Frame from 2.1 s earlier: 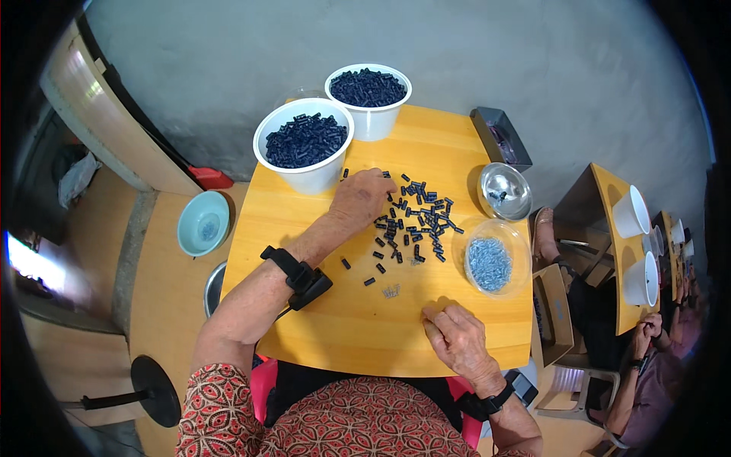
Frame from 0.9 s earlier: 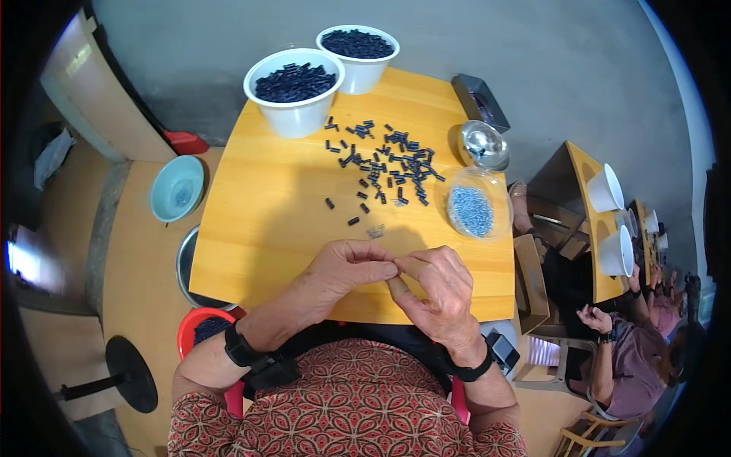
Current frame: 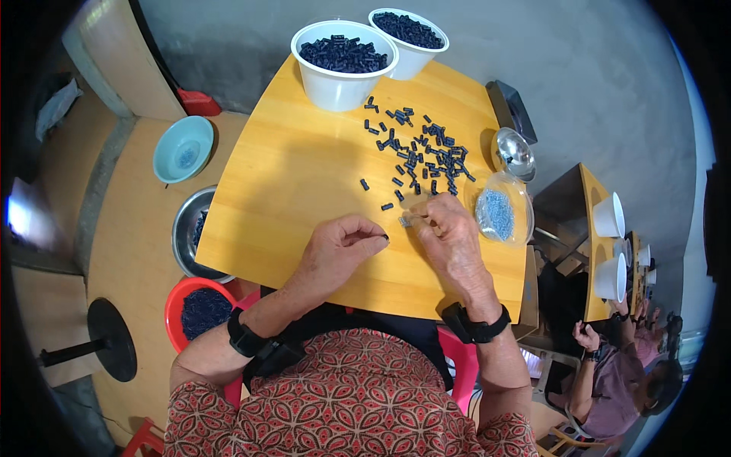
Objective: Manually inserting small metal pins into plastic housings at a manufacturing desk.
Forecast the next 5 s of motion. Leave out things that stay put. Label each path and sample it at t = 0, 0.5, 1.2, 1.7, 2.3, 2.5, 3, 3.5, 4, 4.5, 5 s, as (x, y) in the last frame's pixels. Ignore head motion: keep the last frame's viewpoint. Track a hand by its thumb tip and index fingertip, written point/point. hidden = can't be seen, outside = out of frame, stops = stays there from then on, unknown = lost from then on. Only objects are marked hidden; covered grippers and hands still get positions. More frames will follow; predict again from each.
dark plastic housing: (386, 236) (384, 238) (382, 233) (383, 232) (380, 232) (380, 229) (393, 241) (399, 246) (397, 241) (388, 246) (388, 246)
left hand: (384, 243)/(383, 236) (382, 247)/(381, 241) (381, 238)/(380, 235) (381, 240)/(380, 237) (379, 238)/(378, 235) (378, 237)/(378, 234) (390, 249)/(390, 241) (392, 254)/(394, 245) (389, 248)/(392, 244) (386, 253)/(390, 247) (384, 254)/(390, 251)
right hand: (422, 223)/(419, 215) (412, 223)/(411, 212) (409, 207)/(413, 203) (414, 200)/(418, 197) (394, 189)/(390, 180) (389, 192)/(388, 186) (410, 236)/(408, 226) (406, 249)/(408, 239) (398, 258)/(404, 237) (390, 262)/(394, 246) (387, 263)/(395, 245)

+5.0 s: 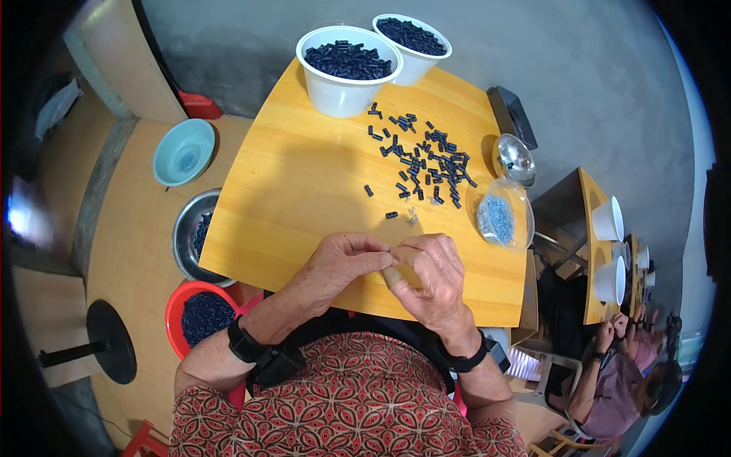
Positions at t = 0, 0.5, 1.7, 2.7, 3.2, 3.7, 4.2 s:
dark plastic housing: (392, 252) (374, 236) (408, 225) (415, 222) (424, 230) (425, 237) (425, 240)
dark plastic insert: hidden (428, 137) (416, 232) (423, 236) (440, 234) (436, 236) (435, 239)
left hand: (389, 260)/(394, 257) (367, 238)/(365, 234) (405, 233)/(405, 225) (414, 232)/(413, 219) (419, 238)/(421, 227) (421, 244)/(425, 235) (421, 250)/(424, 239)
right hand: (391, 269)/(399, 252) (437, 140)/(435, 135) (415, 242)/(422, 231) (422, 249)/(430, 242) (444, 241)/(449, 233) (440, 243)/(445, 234) (438, 247)/(446, 235)

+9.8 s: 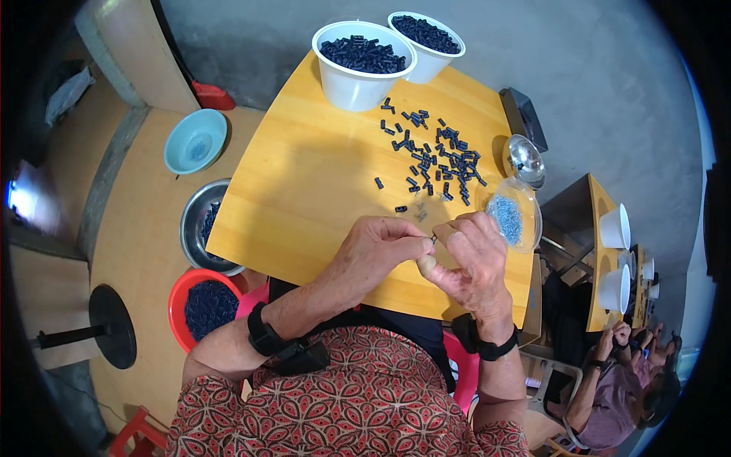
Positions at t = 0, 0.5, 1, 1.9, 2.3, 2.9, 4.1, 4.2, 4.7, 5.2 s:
dark plastic housing: (433, 239) (422, 238) (181, 158) hidden hidden hidden hidden hidden hidden hidden
dark plastic housing: (401, 209) (401, 209) (401, 209) (401, 207) (435, 231) (441, 247) (438, 244) (439, 242) (436, 242) (431, 244)
dark plastic insert: (435, 238) (277, 185) (182, 156) hidden hidden hidden hidden hidden hidden hidden
left hand: (424, 244)/(429, 251) (415, 244)/(422, 251) (177, 162)/(177, 159) (394, 212)/(392, 203) (424, 232)/(425, 227) (438, 252)/(439, 248) (429, 245)/(433, 243) (430, 244)/(434, 242) (432, 245)/(440, 248) (428, 249)/(431, 249)
right hand: (427, 248)/(444, 245) (417, 248)/(431, 251) (467, 225)/(475, 199) (453, 264)/(455, 251) (447, 257)/(458, 238) (440, 263)/(449, 248) (436, 258)/(448, 242) (437, 255)/(449, 241) (432, 253)/(445, 239) (427, 256)/(440, 242)

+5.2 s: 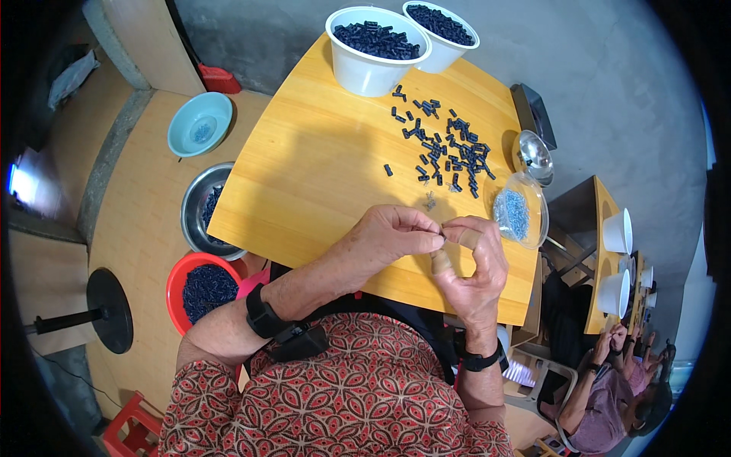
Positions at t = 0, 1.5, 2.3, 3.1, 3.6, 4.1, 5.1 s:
dark plastic housing: (441, 235) (406, 195) (421, 201) (432, 213) (432, 211) (426, 213) (396, 190)
left hand: (437, 240)/(440, 240) (405, 201)/(403, 202) (418, 205)/(421, 202) (426, 221)/(426, 210) (424, 218)/(426, 211) (421, 221)/(427, 219) (396, 196)/(397, 193)
right hand: (436, 247)/(451, 234) (433, 182)/(432, 177) (428, 212)/(436, 207) (445, 214)/(450, 214) (434, 223)/(446, 210) (425, 230)/(435, 216) (456, 143)/(457, 137)

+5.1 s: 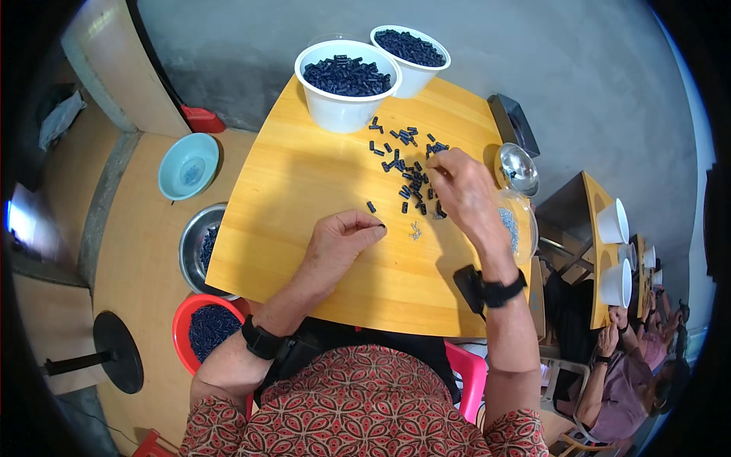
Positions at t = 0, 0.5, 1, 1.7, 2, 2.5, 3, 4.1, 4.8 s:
dark plastic housing: (382, 226) (383, 226) (427, 245) (444, 258) (452, 263) (450, 266) (447, 267) (438, 262) (434, 261)
dark plastic insert: hidden hidden (447, 230) (466, 256) (461, 259) (457, 260) (451, 265) (440, 259) (437, 259)
left hand: (382, 232)/(383, 229) (385, 231)/(386, 228) (421, 254)/(423, 245) unknown
right hand: (437, 172)/(437, 165) (415, 165)/(411, 159) (453, 232)/(455, 222) (466, 264)/(471, 249) (462, 264)/(467, 251) (457, 266)/(460, 253) (447, 272)/(452, 257) (431, 272)/(447, 256) (433, 271)/(449, 268)

